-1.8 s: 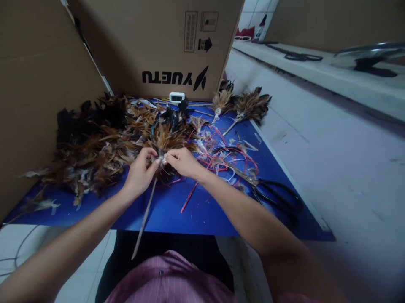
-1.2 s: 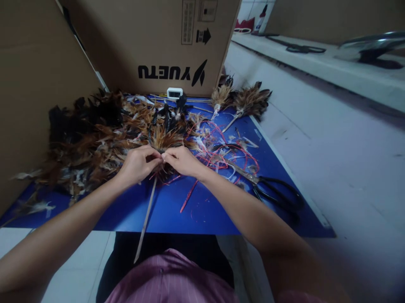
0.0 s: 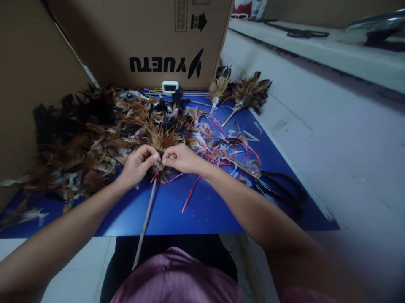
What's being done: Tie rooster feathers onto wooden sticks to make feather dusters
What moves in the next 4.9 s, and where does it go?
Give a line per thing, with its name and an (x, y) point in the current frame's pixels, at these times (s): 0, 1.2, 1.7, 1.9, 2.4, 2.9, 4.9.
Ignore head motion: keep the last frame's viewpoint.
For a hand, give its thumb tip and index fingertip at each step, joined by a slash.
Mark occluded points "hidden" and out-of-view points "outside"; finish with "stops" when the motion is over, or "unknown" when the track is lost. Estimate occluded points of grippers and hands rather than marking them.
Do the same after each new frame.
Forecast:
large black-handled scissors: (264, 181) (264, 181) (264, 181) (264, 181) (261, 181) (294, 180) (302, 246)
tangle of red and white string: (214, 155) (205, 166) (207, 161) (210, 161) (208, 151) stops
left hand: (159, 156)/(156, 157) (167, 161)/(167, 163) stops
right hand: (163, 162)/(163, 165) (198, 155)/(195, 158) (212, 151)/(212, 152) (234, 149)/(230, 149) (270, 190)/(265, 176) (295, 193)/(304, 169) (342, 263)/(256, 227)

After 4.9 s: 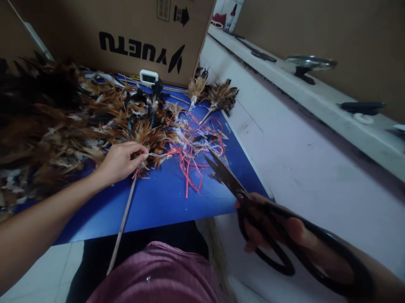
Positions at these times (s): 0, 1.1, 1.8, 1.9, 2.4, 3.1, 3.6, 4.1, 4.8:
large black-handled scissors: (259, 215) (190, 192) (189, 186) (188, 185) (184, 180) (211, 167) (220, 165) stops
right hand: (282, 220)/(227, 208) (193, 173)/(173, 189) (187, 171)/(171, 180) (185, 168)/(170, 178) (173, 168)/(171, 181) (198, 167)/(202, 169) (217, 166)/(222, 160) (154, 156)/(155, 165) (150, 157)/(150, 163)

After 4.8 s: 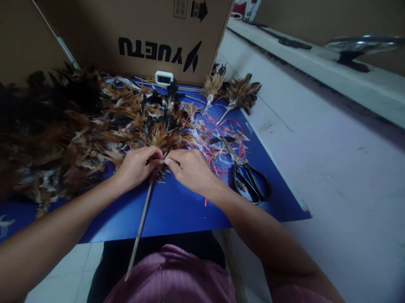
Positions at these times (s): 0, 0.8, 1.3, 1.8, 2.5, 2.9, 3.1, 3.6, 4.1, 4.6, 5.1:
left hand: (162, 160)/(161, 160) (160, 159)/(159, 160) (160, 161)/(153, 160) (152, 159)/(154, 161) (150, 159)/(151, 158) unknown
right hand: (168, 160)/(167, 167) (165, 159)/(162, 164) (162, 164)/(162, 169) (162, 156)/(156, 156) (158, 154)/(153, 154) (158, 154)/(152, 154) (156, 153)/(150, 153) (154, 153)/(151, 156) (159, 153)/(154, 153) (156, 156)/(155, 156) (156, 158)/(153, 154)

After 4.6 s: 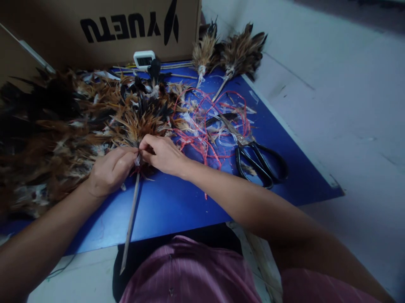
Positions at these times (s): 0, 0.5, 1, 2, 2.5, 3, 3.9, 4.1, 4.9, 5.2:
feather duster on wooden stick: (140, 141) (139, 141) (139, 141) (139, 141) (141, 141) (140, 139) (134, 127) (133, 125) (137, 127) (136, 130)
left hand: (132, 161)/(137, 155) (137, 154)/(136, 153) (136, 155)/(136, 155) (138, 154)/(138, 152) (134, 154)/(136, 154) (131, 152)/(127, 152) (125, 142)/(129, 138) (132, 140)/(128, 136) (133, 140)/(131, 136) (128, 142)/(128, 143)
right hand: (143, 153)/(141, 153) (143, 155)/(139, 151) (141, 154)/(141, 152) (144, 149)/(142, 151) (150, 148)/(147, 149) (153, 147)/(152, 148) (146, 141)/(145, 142) stops

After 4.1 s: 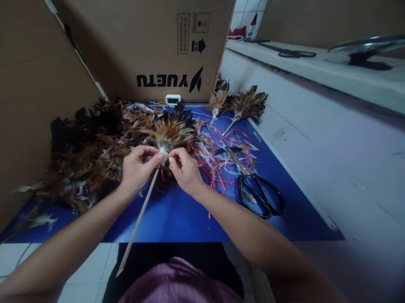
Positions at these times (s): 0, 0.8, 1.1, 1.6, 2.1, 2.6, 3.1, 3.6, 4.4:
feather duster on wooden stick: (165, 146) (167, 147) (165, 150) (166, 154) (164, 157) (163, 160) (171, 162) (170, 163) (169, 160)
left hand: (161, 156)/(159, 153) (163, 157)/(160, 153) (158, 157)/(157, 158) (156, 158)/(157, 159) (154, 154)/(149, 158) (155, 155)/(152, 162) (168, 171)/(165, 171) (164, 169)/(166, 172) (163, 168)/(164, 171)
right hand: (171, 158)/(170, 159) (171, 156)/(171, 158) (170, 157)/(171, 159) (171, 159)/(174, 161) (170, 164)/(172, 165) (175, 167)/(176, 170) (175, 174)/(173, 174) (169, 168)/(170, 165) (168, 167)/(167, 166)

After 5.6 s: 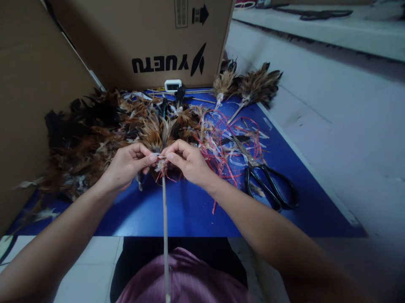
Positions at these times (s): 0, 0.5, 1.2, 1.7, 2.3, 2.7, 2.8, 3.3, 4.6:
feather duster on wooden stick: (162, 151) (161, 152) (161, 153) (160, 154) (156, 157) stops
left hand: (162, 159)/(151, 159) (160, 161)/(151, 159) (154, 161)/(156, 161) (154, 158)/(156, 158) (150, 164)/(150, 162) (149, 164)/(148, 160) (149, 163)/(148, 160) (152, 164)/(144, 158) (151, 165)/(142, 157)
right hand: (166, 154)/(168, 157) (165, 162)/(165, 165) (162, 156)/(157, 156) (161, 154)/(157, 153) (160, 160)/(154, 159) (156, 158)/(149, 159) (156, 158)/(149, 160) (156, 160)/(151, 161) (161, 161)/(157, 163)

